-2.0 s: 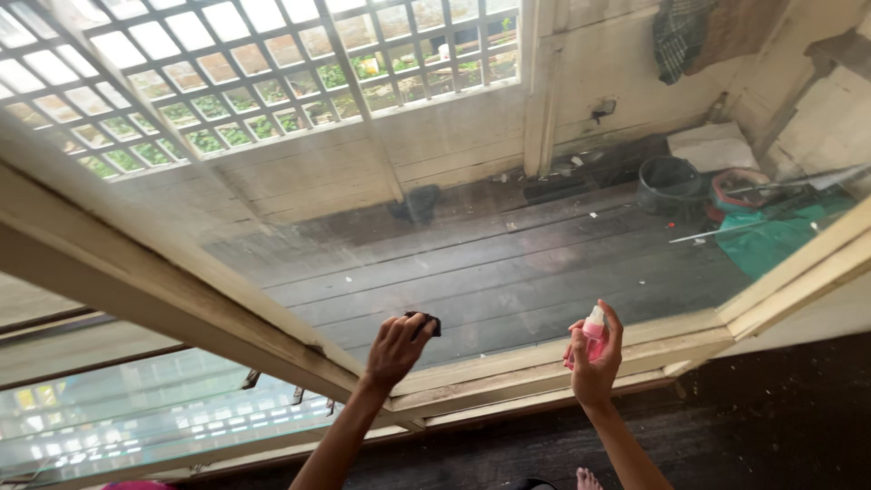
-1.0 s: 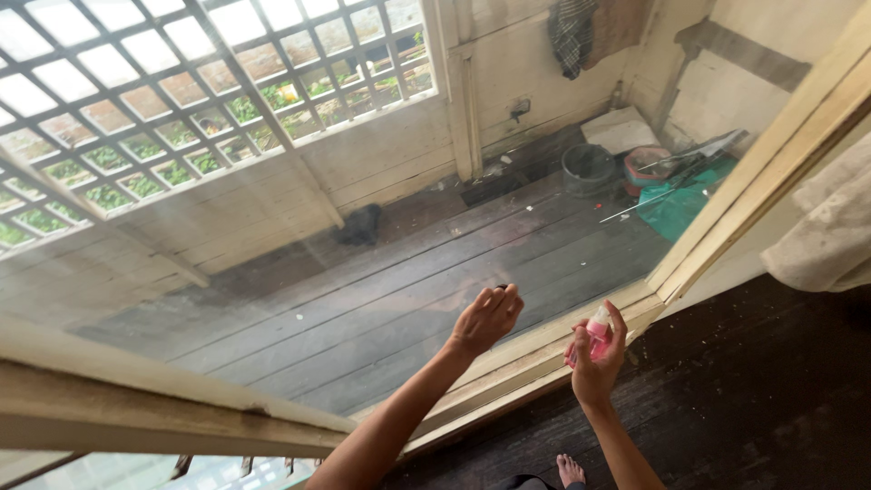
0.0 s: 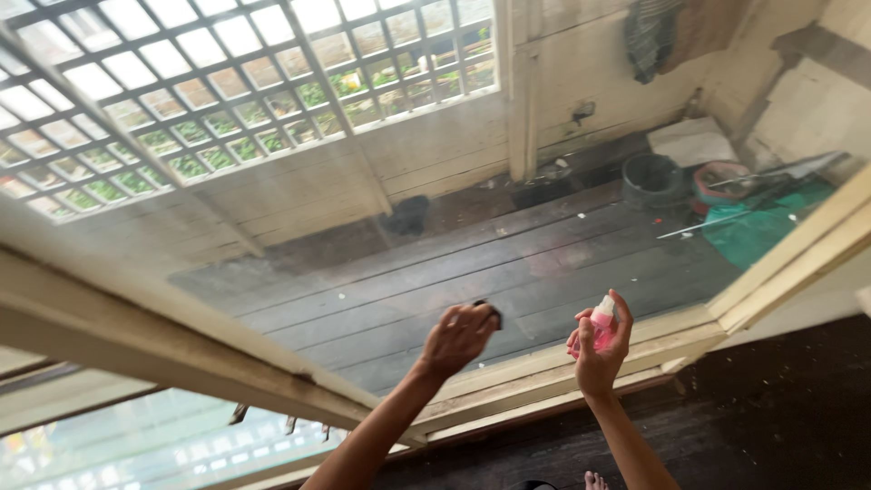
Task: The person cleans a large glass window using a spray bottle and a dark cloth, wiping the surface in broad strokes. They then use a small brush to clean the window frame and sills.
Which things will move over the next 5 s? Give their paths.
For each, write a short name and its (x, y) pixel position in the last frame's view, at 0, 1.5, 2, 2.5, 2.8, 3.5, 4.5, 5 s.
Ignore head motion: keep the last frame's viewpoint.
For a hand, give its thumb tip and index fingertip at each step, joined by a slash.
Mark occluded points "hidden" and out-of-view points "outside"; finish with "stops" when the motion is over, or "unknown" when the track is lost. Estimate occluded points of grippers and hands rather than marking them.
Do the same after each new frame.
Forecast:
small pink spray bottle: (599, 329) (616, 336) (562, 334) (576, 344) (606, 329) (696, 288) (709, 357) (635, 299)
dark cloth: (489, 314) (568, 269) (415, 324) (418, 317) (482, 296) (603, 317) (661, 349) (665, 321)
left hand: (489, 318)/(490, 316) (568, 285)/(571, 286) (415, 327)/(417, 327) (423, 323)/(423, 318) (488, 302)/(490, 297) (605, 330)/(614, 318) (707, 349)/(690, 333) (626, 299)/(615, 282)
right hand: (585, 319)/(609, 291) (602, 327)/(627, 300) (548, 328)/(566, 298) (562, 338)/(579, 307) (589, 323)/(611, 293) (678, 278)/(704, 253) (675, 361)/(710, 299) (668, 317)/(665, 308)

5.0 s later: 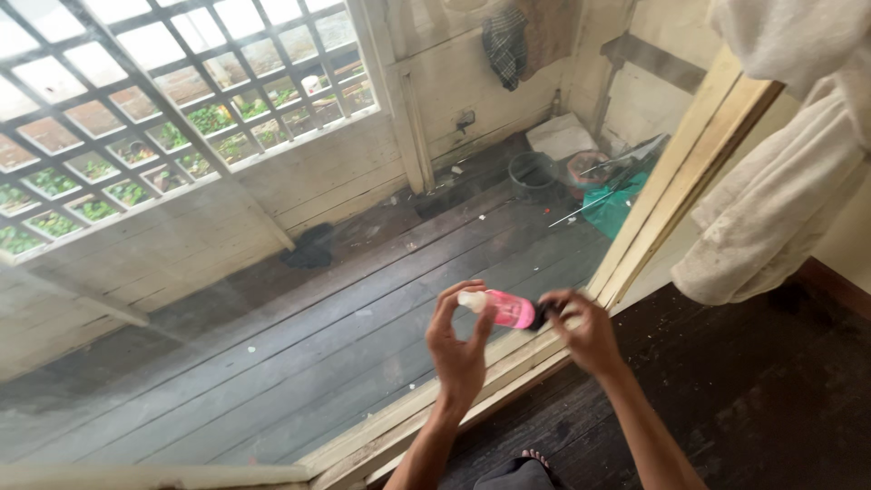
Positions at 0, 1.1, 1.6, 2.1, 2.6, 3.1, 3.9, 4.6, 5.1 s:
small pink spray bottle: (502, 308) (413, 367) (431, 361) (407, 380) (377, 410) (403, 399) (415, 395) (422, 393) (414, 400)
dark cloth: (544, 314) (529, 263) (464, 290) (586, 218) (477, 282) (449, 303) (526, 272) (526, 287) (566, 264)
left hand: (494, 309)/(484, 295) (408, 364)/(399, 353) (419, 355)/(416, 342) (391, 370)/(399, 356) (357, 400)/(363, 384) (384, 386)/(391, 372) (400, 379)/(408, 367) (406, 375)/(413, 364) (396, 382)/(405, 370)
right hand: (546, 310)/(541, 303) (510, 285)/(531, 260) (470, 310)/(455, 295) (575, 240)/(588, 214) (458, 303)/(466, 286) (447, 315)/(444, 315) (524, 275)/(527, 272) (519, 287)/(524, 288) (557, 263)/(565, 260)

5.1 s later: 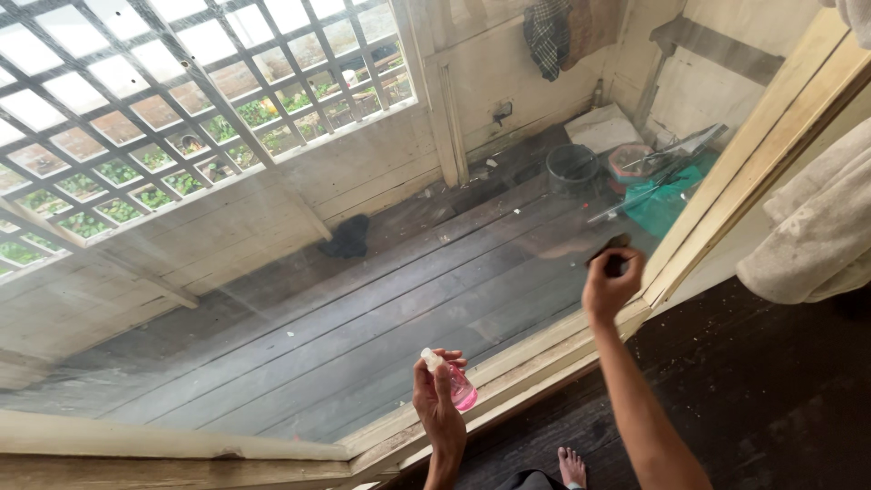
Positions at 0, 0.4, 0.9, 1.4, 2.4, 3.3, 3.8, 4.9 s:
small pink spray bottle: (456, 384) (448, 382) (454, 385) (455, 388) (462, 388) (464, 391) (478, 385) (493, 377)
dark cloth: (612, 255) (486, 325) (630, 239) (487, 306) (497, 288) (592, 250) (556, 275) (583, 267)
left hand: (439, 366)/(447, 354) (426, 365)/(437, 352) (432, 368)/(443, 356) (435, 370)/(446, 358) (439, 370)/(451, 358) (442, 372)/(456, 360) (454, 364)/(470, 352) (470, 357)/(484, 345)
right hand: (603, 253)/(612, 250) (477, 332)/(484, 327) (613, 237)/(626, 235) (482, 308)/(487, 306) (492, 291)/(498, 290) (589, 245)/(593, 249) (553, 274)/(558, 276) (579, 268)/(582, 269)

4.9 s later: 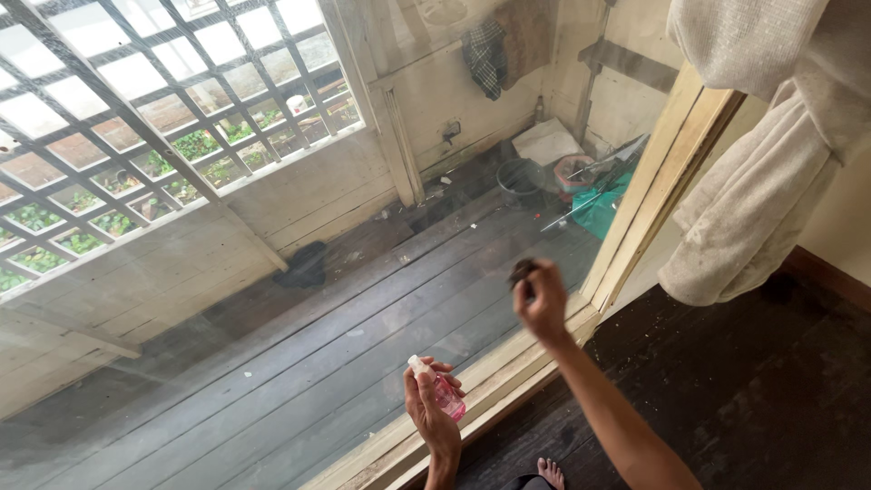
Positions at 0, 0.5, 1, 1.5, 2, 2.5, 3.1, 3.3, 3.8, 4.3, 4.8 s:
small pink spray bottle: (444, 391) (460, 383) (465, 370) (471, 356) (494, 337) (530, 324) (523, 306) (547, 290) (531, 285) (530, 294) (550, 284)
dark cloth: (524, 275) (526, 279) (510, 295) (575, 243) (512, 282) (605, 213) (567, 261) (573, 269) (577, 281) (578, 287) (595, 277)
left hand: (419, 373)/(434, 360) (437, 364)/(449, 352) (441, 353)/(454, 341) (449, 339)/(460, 329) (473, 321)/(483, 310) (507, 308)/(516, 299) (539, 288)/(526, 284) (573, 280)/(554, 273) (555, 279)/(543, 271) (549, 294)/(523, 274) (558, 278)/(536, 247)
right hand: (520, 276)/(523, 277) (523, 279)/(527, 278) (504, 297)/(509, 297) (570, 245)/(576, 244) (506, 286)/(512, 283) (598, 218)/(604, 214) (570, 257)/(565, 252) (599, 259)/(573, 249) (594, 273)/(581, 269) (593, 278)/(580, 274) (613, 270)/(601, 264)

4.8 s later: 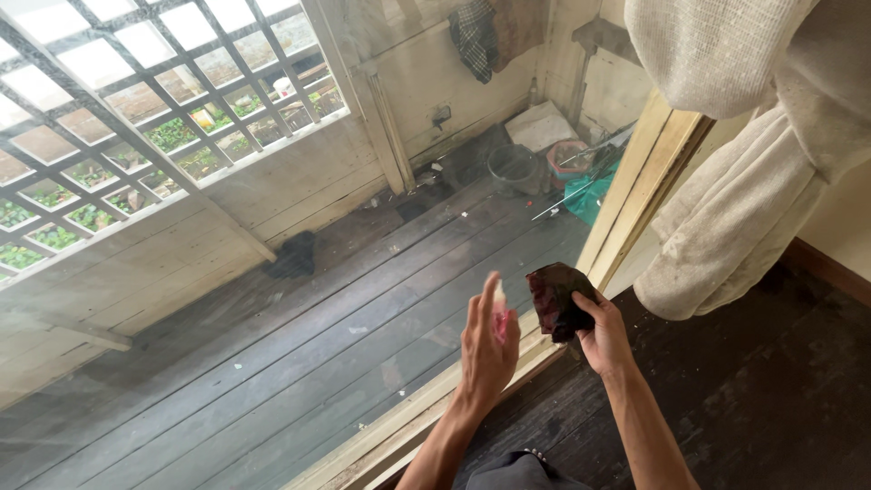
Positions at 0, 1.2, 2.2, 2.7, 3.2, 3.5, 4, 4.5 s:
small pink spray bottle: (502, 317) (511, 314) (412, 390) (434, 383) (415, 389) (399, 390) (429, 377) (434, 377)
dark cloth: (561, 299) (630, 220) (513, 272) (624, 182) (525, 249) (490, 278) (644, 167) (599, 206)
left hand: (512, 311)/(488, 277) (524, 310)/(507, 273) (424, 382)/(397, 351) (447, 380)/(423, 342) (422, 380)/(398, 350) (407, 380)/(376, 353) (442, 370)/(412, 341) (446, 368)/(417, 340)
right hand: (578, 294)/(569, 284) (625, 241)/(635, 220) (459, 305)/(486, 286) (602, 205)/(630, 174) (481, 312)/(515, 255) (455, 323)/(488, 274) (620, 194)/(648, 164) (563, 248)/(602, 203)

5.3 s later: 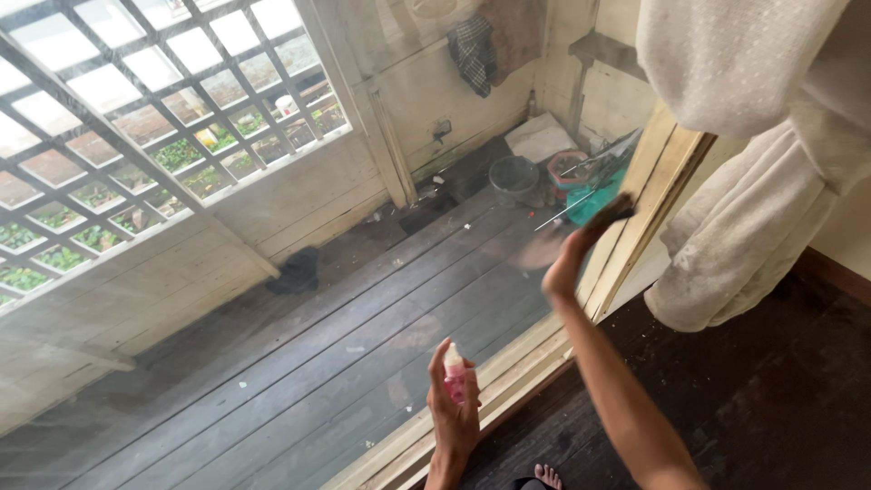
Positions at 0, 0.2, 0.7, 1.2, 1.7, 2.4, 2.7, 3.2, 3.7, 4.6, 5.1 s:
small pink spray bottle: (456, 378) (465, 378) (438, 394) (438, 396) (448, 394) (451, 393) (458, 391) (468, 392) (462, 393) (467, 395) (454, 410)
dark cloth: (611, 214) (635, 191) (542, 265) (538, 264) (616, 199) (505, 288) (561, 243) (641, 174) (526, 255) (645, 150) (538, 238)
left hand: (468, 370)/(445, 341) (478, 370)/(459, 337) (453, 385)/(424, 357) (451, 387)/(423, 362) (462, 388)/(435, 359) (466, 384)/(440, 354) (472, 384)/(446, 353) (483, 387)/(459, 356) (476, 386)/(451, 356) (480, 387)/(456, 356) (468, 403)/(442, 371)
right hand: (582, 232)/(619, 208) (607, 208)/(629, 193) (502, 297)/(538, 260) (499, 281)/(537, 265) (594, 217)/(625, 195) (483, 341)/(506, 288) (524, 271)/(565, 235) (603, 208)/(635, 176) (487, 326)/(517, 262) (604, 186)/(643, 151) (498, 309)/(536, 238)

